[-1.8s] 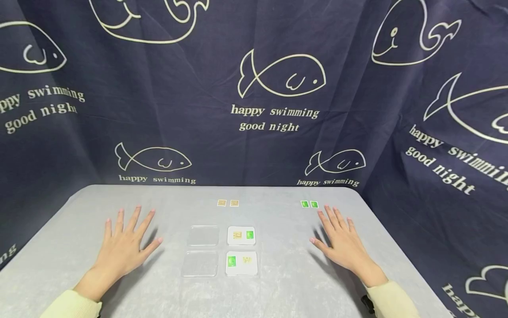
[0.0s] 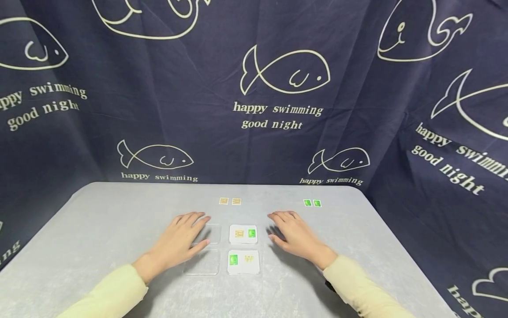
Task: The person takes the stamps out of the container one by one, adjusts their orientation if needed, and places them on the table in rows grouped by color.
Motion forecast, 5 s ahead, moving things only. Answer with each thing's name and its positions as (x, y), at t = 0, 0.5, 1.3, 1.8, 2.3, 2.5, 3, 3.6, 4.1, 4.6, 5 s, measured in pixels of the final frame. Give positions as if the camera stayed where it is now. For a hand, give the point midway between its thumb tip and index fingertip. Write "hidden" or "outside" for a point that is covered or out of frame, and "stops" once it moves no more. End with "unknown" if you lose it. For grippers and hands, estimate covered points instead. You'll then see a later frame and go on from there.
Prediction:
green stamp: (252, 233) (252, 233) (252, 233) (252, 233) (251, 233) (251, 233) (251, 233) (251, 233) (252, 232) (253, 230) (261, 224)
left hand: (213, 230) (224, 231) (236, 234) stops
right hand: (274, 226) (264, 230) (256, 232) (256, 233) (256, 231) (256, 232) (256, 233) (255, 233) (257, 229) (258, 226) (267, 220)

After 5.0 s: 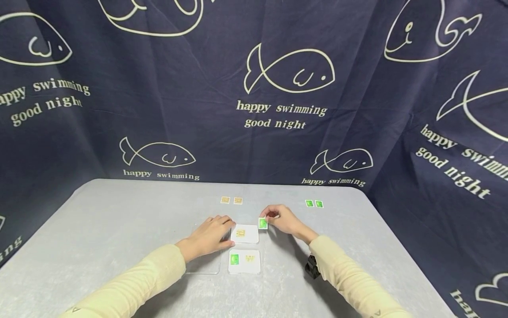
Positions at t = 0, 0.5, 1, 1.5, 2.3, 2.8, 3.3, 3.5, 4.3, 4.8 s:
green stamp: (263, 223) (281, 214) (295, 207) (301, 202) stops
right hand: (269, 220) (287, 212) (302, 204) (308, 200) (307, 199) (307, 199) (308, 199) (308, 199) (303, 200) (295, 208)

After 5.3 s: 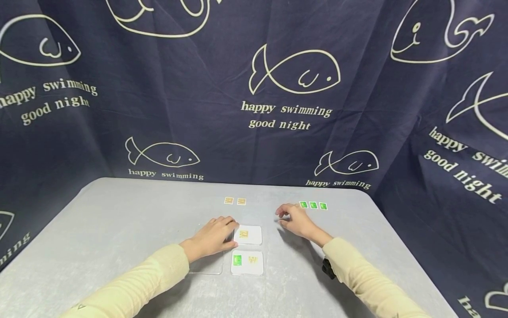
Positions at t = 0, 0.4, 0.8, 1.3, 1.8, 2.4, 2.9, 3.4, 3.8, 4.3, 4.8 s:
orange stamp: (244, 234) (244, 234) (244, 234) (244, 234) (244, 234) (244, 234) (245, 233) (246, 233) (246, 233) (246, 230) (253, 219)
right hand: (283, 219) (272, 226) (259, 231) (252, 233) (251, 234) (251, 234) (251, 235) (252, 236) (253, 234) (255, 228) (261, 217)

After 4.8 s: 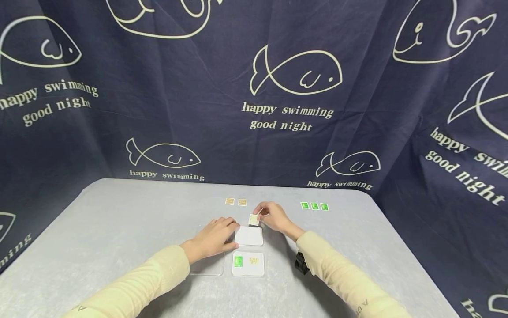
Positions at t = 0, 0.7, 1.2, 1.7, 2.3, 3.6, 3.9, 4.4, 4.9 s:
orange stamp: (254, 220) (260, 206) (257, 202) stops
right hand: (262, 218) (268, 204) (265, 200) (262, 199) (261, 200) (263, 199) (263, 202) (265, 209) (268, 222)

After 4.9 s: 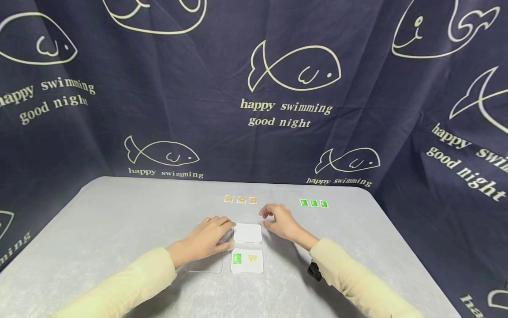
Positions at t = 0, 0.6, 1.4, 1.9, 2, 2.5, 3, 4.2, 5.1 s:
left hand: (239, 236) (241, 258) (243, 262) stops
right hand: (267, 220) (264, 246) (260, 261) (260, 262) (260, 262) (260, 262) (260, 262) stops

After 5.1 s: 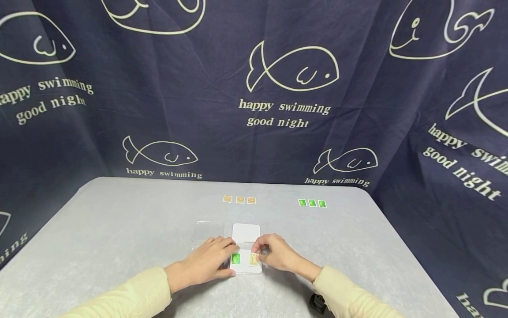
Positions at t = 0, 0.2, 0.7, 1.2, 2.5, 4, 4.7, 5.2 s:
orange stamp: (254, 259) (254, 259) (254, 257) (258, 243) (268, 204) (263, 201) stops
right hand: (261, 258) (261, 257) (262, 254) (267, 241) (274, 202) (269, 198) stops

